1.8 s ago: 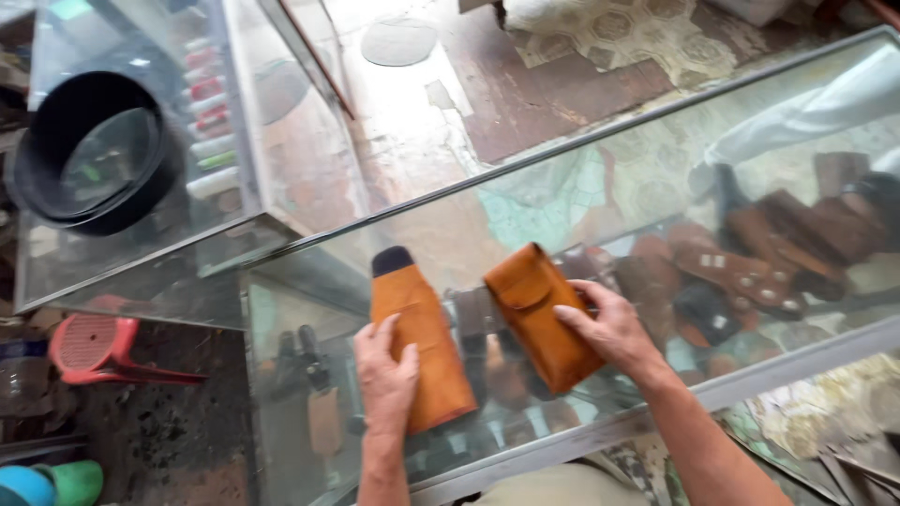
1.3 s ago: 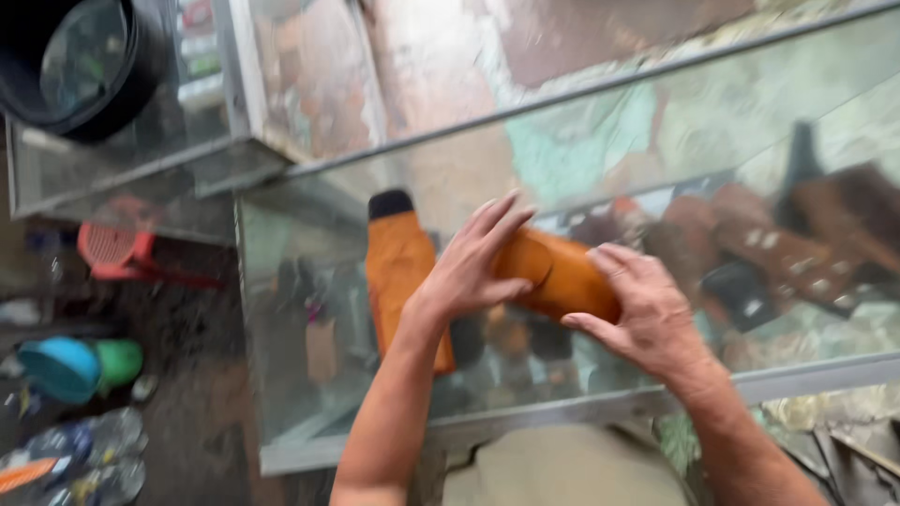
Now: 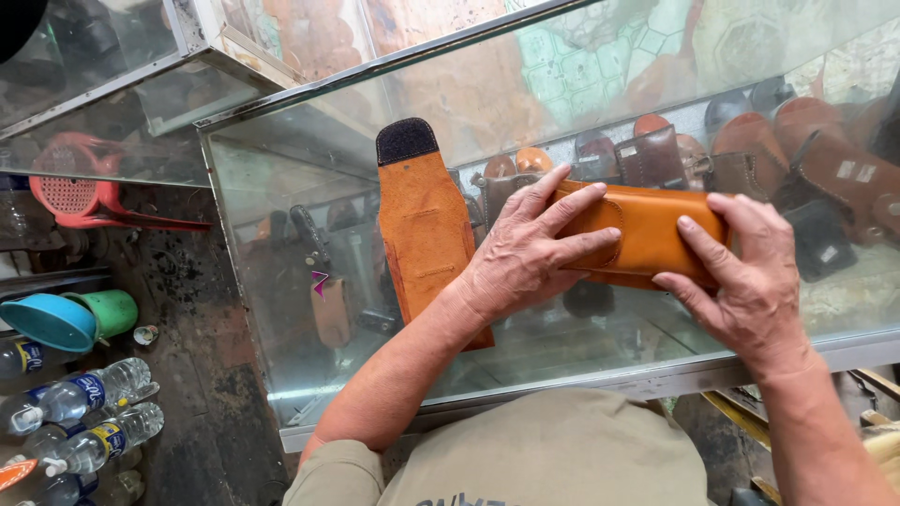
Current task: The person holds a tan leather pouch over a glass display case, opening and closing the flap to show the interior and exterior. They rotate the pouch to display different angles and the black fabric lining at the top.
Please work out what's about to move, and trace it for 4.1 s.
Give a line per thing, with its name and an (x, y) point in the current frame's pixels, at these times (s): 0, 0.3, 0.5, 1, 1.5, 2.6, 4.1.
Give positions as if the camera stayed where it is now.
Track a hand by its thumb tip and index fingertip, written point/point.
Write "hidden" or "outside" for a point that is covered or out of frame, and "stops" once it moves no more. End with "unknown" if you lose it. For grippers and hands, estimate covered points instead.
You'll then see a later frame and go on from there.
tan leather pouch with flap: (636, 236) (603, 236) (616, 248) (614, 241) (624, 248) (641, 234) (640, 215)
left hand: (589, 249)/(611, 236) (585, 217)/(583, 185) (612, 246)/(630, 201) (600, 299)/(618, 232) (625, 271)/(649, 270) (583, 309)/(583, 242) (527, 283)/(544, 277)
right hand: (660, 276)/(684, 218) (610, 324)/(644, 272) (574, 353)/(590, 302) (670, 239)/(684, 219) (675, 267)/(694, 215) (697, 184)/(707, 176) (612, 324)/(606, 309)

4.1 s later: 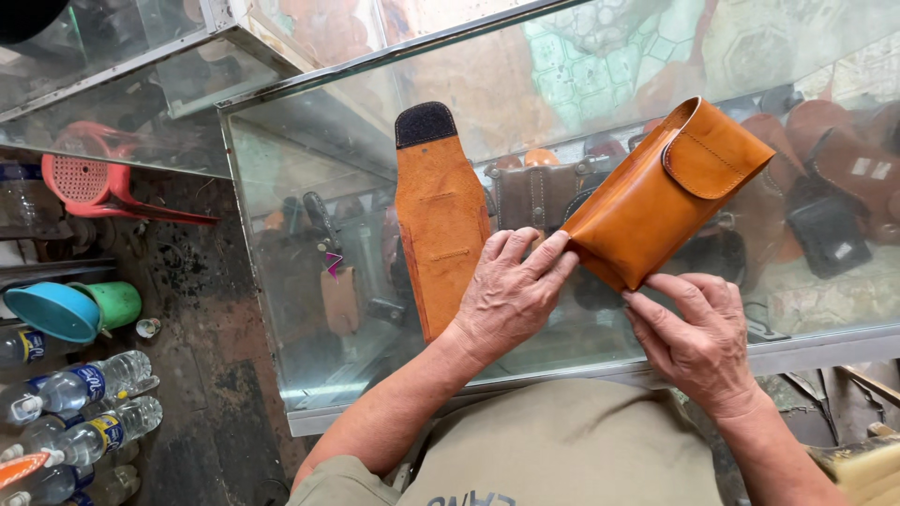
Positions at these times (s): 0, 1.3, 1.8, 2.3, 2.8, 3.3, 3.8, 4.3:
tan leather pouch with flap: (667, 194) (711, 217) (731, 160) (719, 171) (726, 165) (717, 162) (698, 177) (693, 181)
left hand: (550, 261)/(567, 255) (589, 215)/(575, 165) (582, 188)/(590, 164) (566, 190)/(577, 162) (569, 189)/(580, 162) (567, 186)/(576, 160) (552, 183)/(564, 148) (553, 189)/(563, 148)
right hand: (633, 306)/(627, 291) (779, 268)/(799, 157) (786, 170)/(799, 136) (760, 177)/(785, 142) (770, 171)/(782, 134) (763, 175)/(778, 130) (760, 194)/(791, 134) (758, 208)/(801, 132)

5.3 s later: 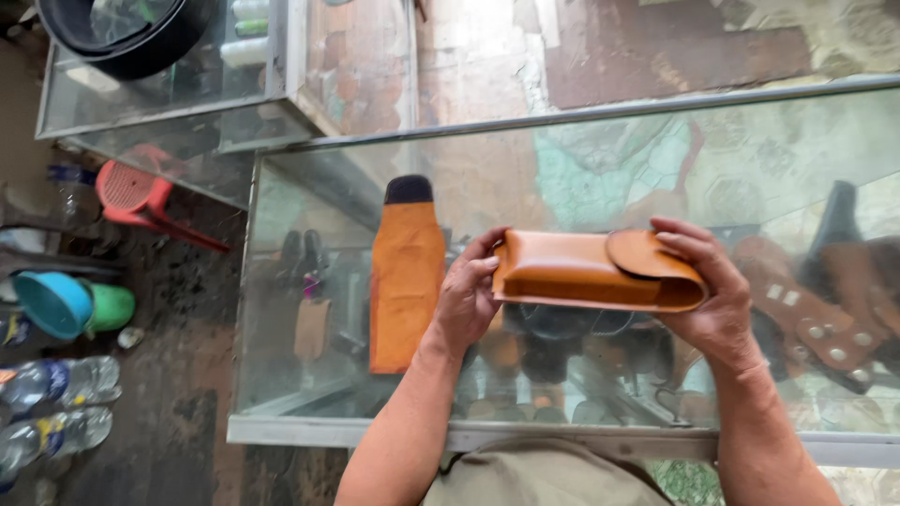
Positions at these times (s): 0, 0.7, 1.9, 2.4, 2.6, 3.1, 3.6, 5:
tan leather pouch with flap: (598, 270) (597, 276) (582, 253) (580, 255) (577, 254) (577, 260) (571, 263) (589, 262)
left hand: (494, 261)/(505, 230) (499, 284)/(501, 220) (529, 281)/(505, 235) (526, 280)/(504, 233) (526, 281)/(504, 233) (536, 284)/(515, 236) (535, 283)/(515, 235) (491, 257)/(493, 230)
right hand: (640, 295)/(659, 240) (638, 281)/(664, 239) (784, 241)/(772, 253) (785, 242)/(775, 261) (786, 240)/(777, 261) (644, 263)/(648, 263) (599, 275)/(604, 273) (651, 301)/(645, 242)

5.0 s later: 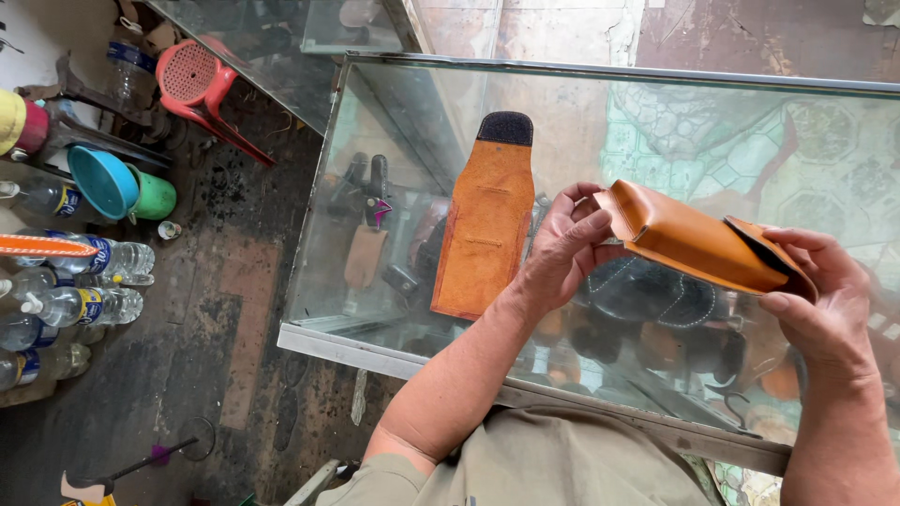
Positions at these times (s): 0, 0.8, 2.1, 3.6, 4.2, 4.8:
left hand: (602, 216)/(600, 188) (593, 207)/(598, 196) (596, 212)/(599, 202) (614, 234)/(619, 188) (615, 236)/(619, 178) (615, 234)/(620, 180)
right hand: (766, 300)/(770, 235) (758, 277)/(765, 231) (770, 275)/(761, 232) (737, 282)/(781, 233) (750, 292)/(788, 228) (750, 291)/(789, 229)

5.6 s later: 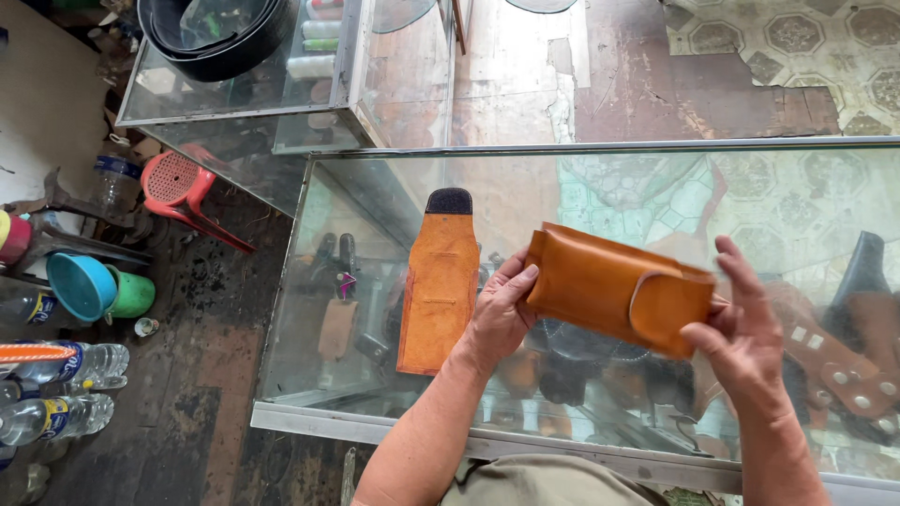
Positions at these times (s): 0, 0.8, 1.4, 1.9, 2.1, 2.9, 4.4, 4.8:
tan leather pouch with flap: (620, 290) (617, 319) (582, 315) (593, 315) (593, 314) (594, 314) (596, 324) (589, 329)
left hand: (533, 271)/(546, 244) (599, 305)/(594, 242) (627, 312)/(632, 268) (622, 362)/(634, 261) (626, 349)/(625, 263) (626, 331)/(633, 281) (630, 340)/(643, 292) (620, 359)/(637, 292)
right hand: (685, 337)/(709, 260) (605, 359)/(620, 341) (649, 326)/(649, 327) (662, 322)/(659, 324) (670, 312)/(664, 320) (690, 318)/(668, 316) (696, 326)/(687, 308) (665, 331)/(681, 320)

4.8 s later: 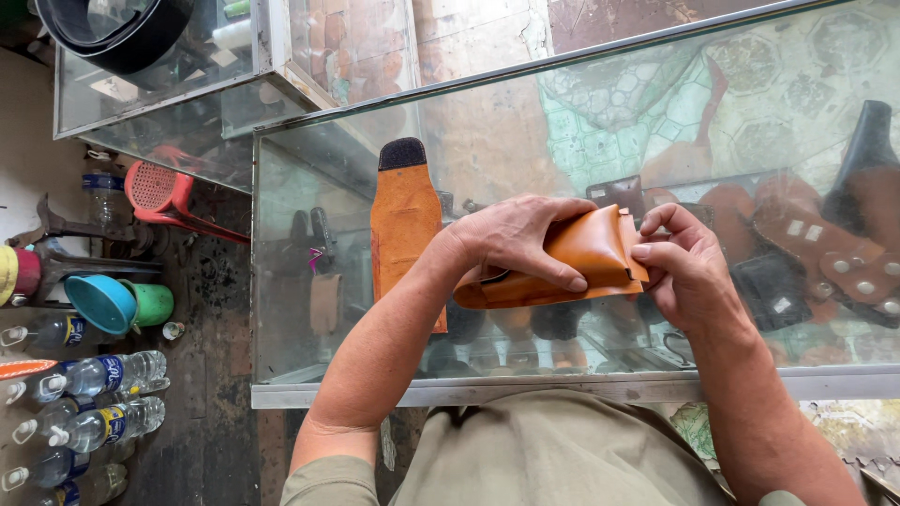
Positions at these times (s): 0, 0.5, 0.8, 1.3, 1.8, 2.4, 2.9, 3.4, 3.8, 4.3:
tan leather pouch with flap: (554, 261) (545, 269) (538, 259) (536, 269) (530, 283) (528, 287) (526, 284) (534, 277) (534, 271) (524, 263)
left hand: (581, 288)/(600, 214) (578, 277)/(592, 243) (578, 251)/(580, 254) (570, 266)/(583, 260) (557, 303)/(584, 262) (553, 323)/(564, 271) (553, 321)/(568, 255) (563, 312)/(588, 237) (571, 286)/(551, 257) (564, 271)/(554, 258)
right hand: (635, 250)/(651, 235) (642, 244)/(626, 243) (649, 228)/(631, 219) (629, 251)/(633, 244) (635, 260)/(621, 263) (625, 284)/(624, 275) (623, 283)/(614, 279) (628, 279)/(621, 272) (633, 253)/(627, 247) (626, 257)/(630, 247)

